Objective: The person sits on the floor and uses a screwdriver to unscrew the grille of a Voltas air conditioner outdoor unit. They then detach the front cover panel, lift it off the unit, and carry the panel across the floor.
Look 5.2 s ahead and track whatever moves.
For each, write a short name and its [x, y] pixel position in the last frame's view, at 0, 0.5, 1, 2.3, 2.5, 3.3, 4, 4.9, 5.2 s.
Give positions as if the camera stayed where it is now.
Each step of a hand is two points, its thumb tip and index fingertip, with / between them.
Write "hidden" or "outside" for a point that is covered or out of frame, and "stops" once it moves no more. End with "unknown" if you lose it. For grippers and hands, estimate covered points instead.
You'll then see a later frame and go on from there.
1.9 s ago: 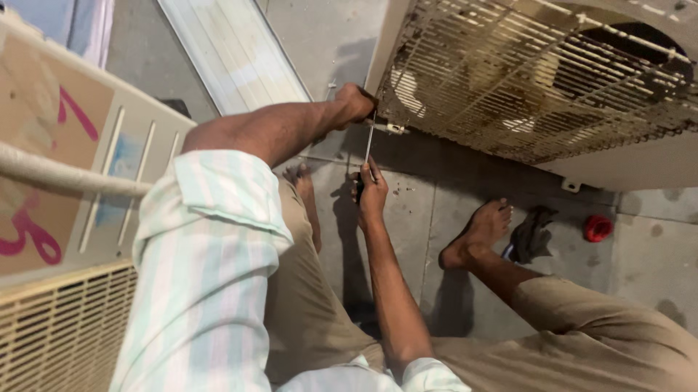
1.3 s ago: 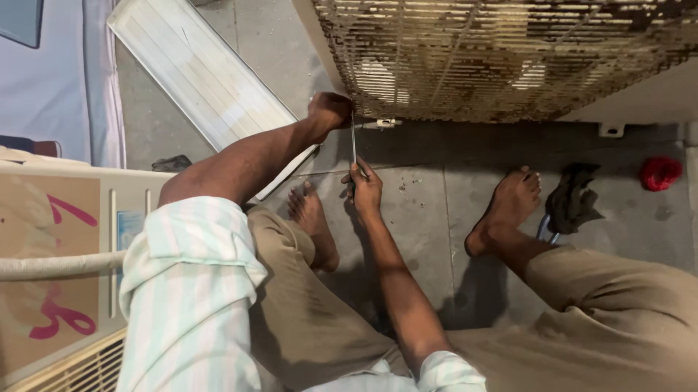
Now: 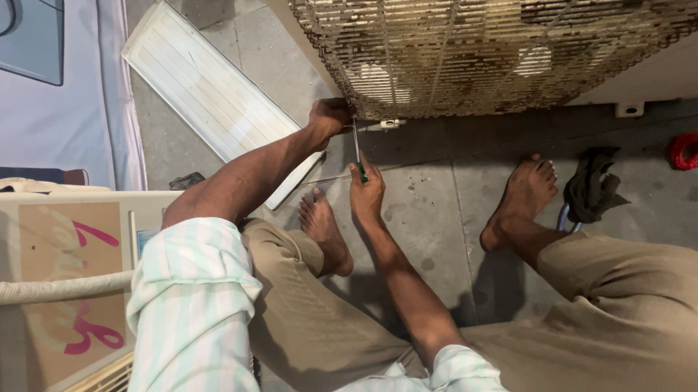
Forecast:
green-handled screwdriver: [358, 152] [359, 155] [375, 152] [385, 146] [384, 145] [384, 153] [390, 153] [388, 176] [393, 178]
left hand: [354, 107]/[357, 105] [352, 108]/[357, 104] [373, 111]/[376, 93] [377, 110]/[381, 83] [378, 111]/[379, 84] [382, 109]/[382, 83] [394, 108]/[388, 83] [384, 159]/[393, 154] [394, 157]/[398, 133]
right hand: [351, 165]/[360, 151] [354, 161]/[356, 149] [369, 158]/[374, 146] [384, 152]/[385, 142] [383, 152]/[383, 142] [385, 152]/[382, 151] [392, 149]/[386, 137] [388, 178]/[384, 167] [395, 182]/[389, 175]

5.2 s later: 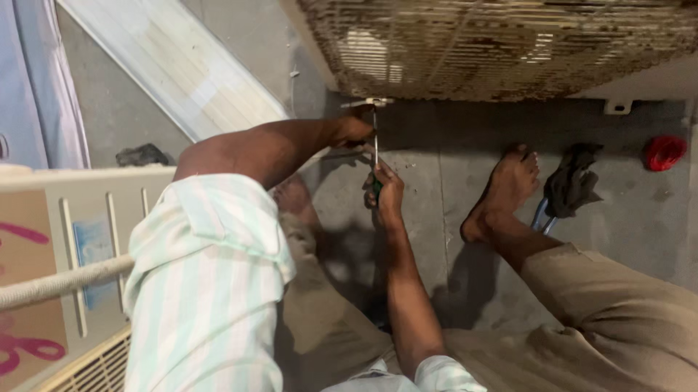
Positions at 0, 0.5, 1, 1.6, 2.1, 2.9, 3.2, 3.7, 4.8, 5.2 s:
green-handled screwdriver: [376, 159] [373, 154] [386, 142] [386, 144] [382, 144] [379, 149] [380, 144] [382, 143] [381, 146] [383, 139]
left hand: [379, 136]/[384, 110] [378, 132]/[375, 106] [381, 98]/[385, 90] [387, 86]/[396, 83] stops
right hand: [378, 164]/[371, 156] [374, 159]/[370, 152] [380, 142]/[385, 133] [379, 137]/[388, 130] [370, 140]/[381, 145] [377, 136]/[373, 137] [382, 132]/[371, 133] stops

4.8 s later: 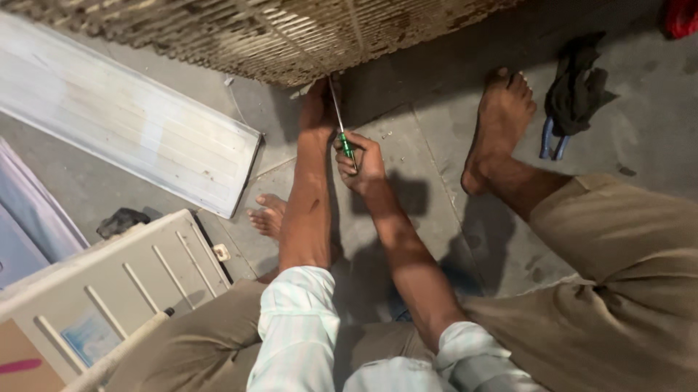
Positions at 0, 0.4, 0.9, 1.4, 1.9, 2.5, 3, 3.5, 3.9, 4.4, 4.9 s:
green-handled screwdriver: [341, 126] [340, 119] [340, 118] [339, 116] [341, 119] [343, 116] [343, 119] [343, 119] [343, 121] [391, 143] [472, 126]
left hand: [325, 53]/[333, 47] [326, 50]/[335, 45] [328, 44]/[339, 39] [324, 46]/[336, 39] [325, 47]/[338, 44] [324, 50]/[338, 43] [323, 50]/[336, 43] [322, 48]/[333, 40] [327, 56]/[329, 53] [434, 28]/outside [402, 98]/[365, 86]
right hand: [337, 111]/[329, 115] [337, 109]/[328, 111] [333, 99]/[324, 104] [337, 103]/[325, 114] [338, 115]/[336, 118] [344, 107]/[334, 108] [343, 105]/[334, 113] [341, 107]/[331, 113] [339, 93]/[346, 128] [389, 121]/[382, 127] [475, 116]/[458, 111]

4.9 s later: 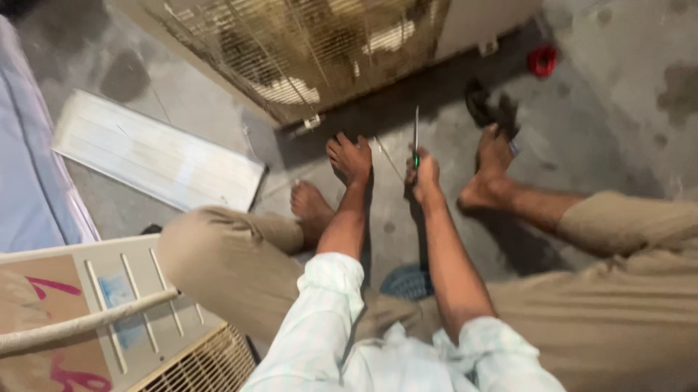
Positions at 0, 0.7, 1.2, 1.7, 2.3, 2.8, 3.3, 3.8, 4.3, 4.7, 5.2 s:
green-handled screwdriver: [416, 144] [424, 147] [413, 139] [427, 147] [428, 148] [406, 132] [407, 117] [399, 120] [405, 117] [415, 114] [398, 124]
left hand: [362, 129]/[337, 125] [356, 157]/[344, 153] [352, 114]/[351, 113] [418, 91]/[422, 88] [432, 99]/[437, 99] [405, 79]/[411, 78] [399, 68]/[407, 62] [396, 72]/[401, 64] [398, 74]/[401, 67] [397, 79]/[392, 68] [397, 80]/[394, 67]
right hand: [415, 136]/[403, 135] [421, 137]/[413, 135] [409, 129]/[403, 128] [430, 146]/[425, 144] [429, 153]/[429, 147] [405, 135]/[411, 132] [406, 122]/[413, 118] [400, 134]/[405, 127] [402, 118]/[409, 112] [416, 113]/[421, 118] [407, 123]/[391, 137]

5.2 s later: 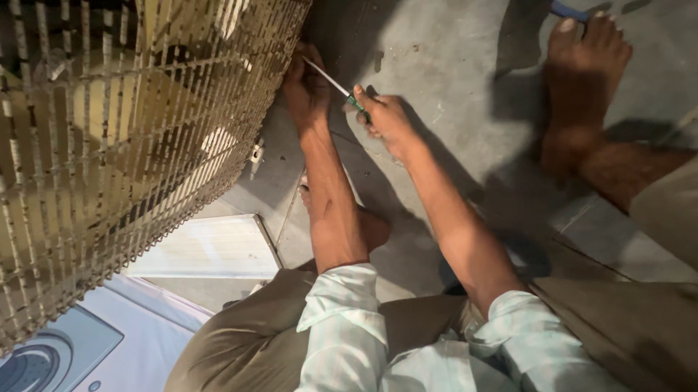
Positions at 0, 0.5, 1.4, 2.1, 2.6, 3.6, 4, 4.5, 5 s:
green-handled screwdriver: [338, 87] [342, 88] [336, 84] [323, 97] [328, 92] [333, 93] [342, 79] [343, 71] [350, 72]
left hand: [293, 36]/[276, 19] [290, 38]/[276, 23] [288, 36]/[282, 20] [277, 52]/[280, 37] [275, 50]/[282, 42] [288, 36]/[290, 21] [289, 18]/[280, 6] [304, 28]/[291, 14] [306, 31]/[294, 12]
right hand: [347, 84]/[342, 106] [348, 81]/[339, 106] [337, 97]/[345, 77] [331, 114]/[339, 99] [335, 109]/[344, 97] [341, 89]/[341, 107] [338, 66]/[349, 94] [347, 61]/[347, 70] [343, 83]/[352, 76]

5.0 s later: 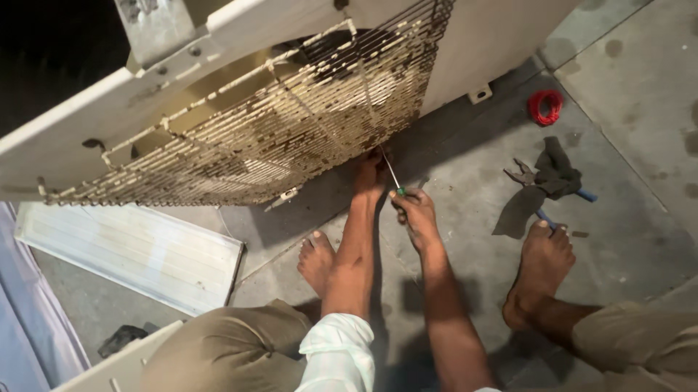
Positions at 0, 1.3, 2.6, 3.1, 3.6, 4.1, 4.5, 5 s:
green-handled screwdriver: [397, 183] [393, 176] [394, 173] [394, 179] [400, 202] [372, 275] [342, 310] [325, 355]
left hand: [381, 144]/[380, 130] [381, 141]/[378, 129] [382, 137]/[382, 128] [381, 137]/[383, 129] [351, 137]/[353, 123] [322, 258]/[324, 227] [320, 282]/[304, 250] outside
right hand: [390, 187]/[394, 187] [400, 181]/[403, 185] [407, 182]/[405, 178] [397, 173]/[397, 169] [404, 156]/[406, 173] [377, 226]/[381, 214] [364, 245]/[368, 235] [275, 227]/[250, 215]

